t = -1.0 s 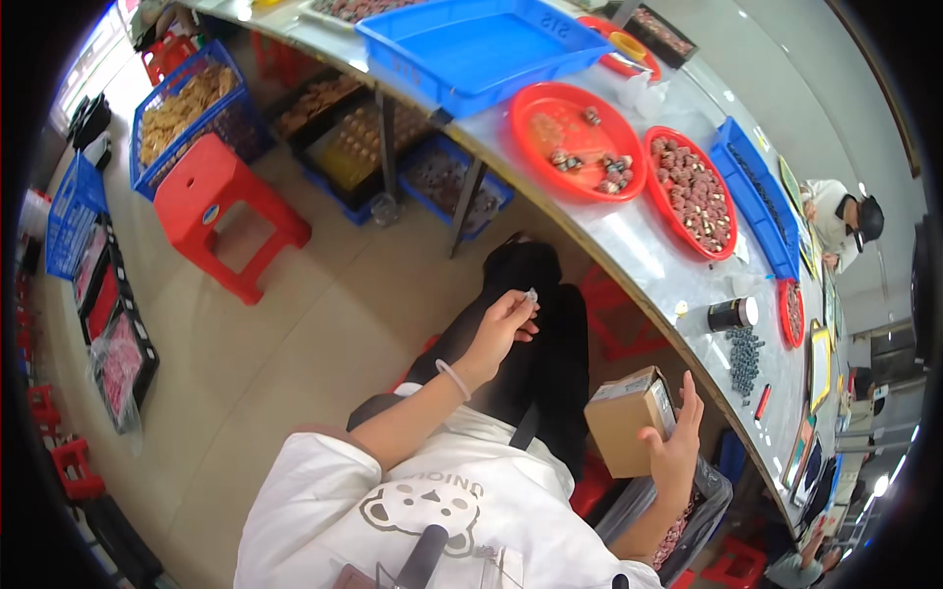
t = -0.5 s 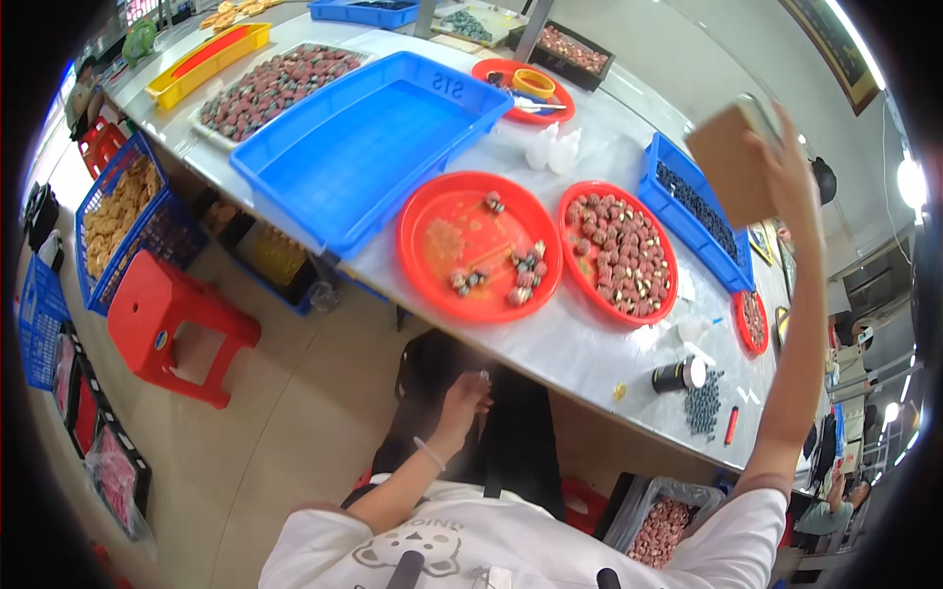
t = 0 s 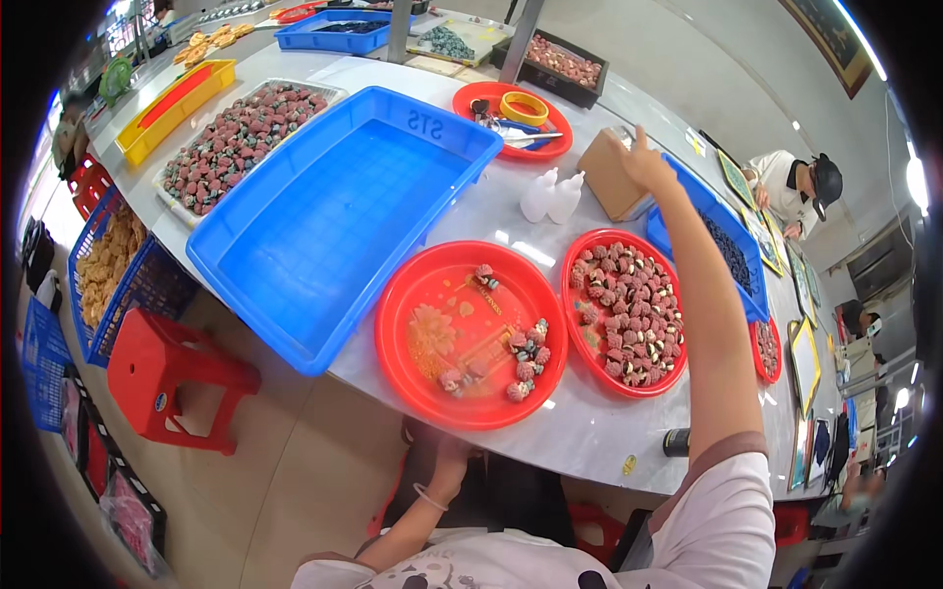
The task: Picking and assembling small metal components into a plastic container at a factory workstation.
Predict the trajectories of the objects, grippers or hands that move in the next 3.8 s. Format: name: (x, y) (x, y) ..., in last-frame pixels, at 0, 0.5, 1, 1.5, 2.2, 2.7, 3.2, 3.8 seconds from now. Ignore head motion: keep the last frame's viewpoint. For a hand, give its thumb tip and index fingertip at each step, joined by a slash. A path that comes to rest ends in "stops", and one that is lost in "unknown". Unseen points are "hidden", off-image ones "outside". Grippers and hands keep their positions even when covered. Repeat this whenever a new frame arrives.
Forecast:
small crumpled piece of clear plastic: (470, 444) (451, 450) (465, 499) (391, 511) (388, 494) (167, 574) hidden hidden
left hand: (471, 433)/(478, 427) (453, 458)/(456, 459) (462, 506)/(471, 508) (395, 517)/(402, 513) (388, 498)/(396, 492) (169, 581)/(172, 572) unknown
right hand: (609, 141)/(643, 128) (771, 458)/(778, 354) (544, 535)/(524, 508) (433, 523)/(420, 518) (403, 471)/(395, 463) (209, 504)/(222, 523) unknown

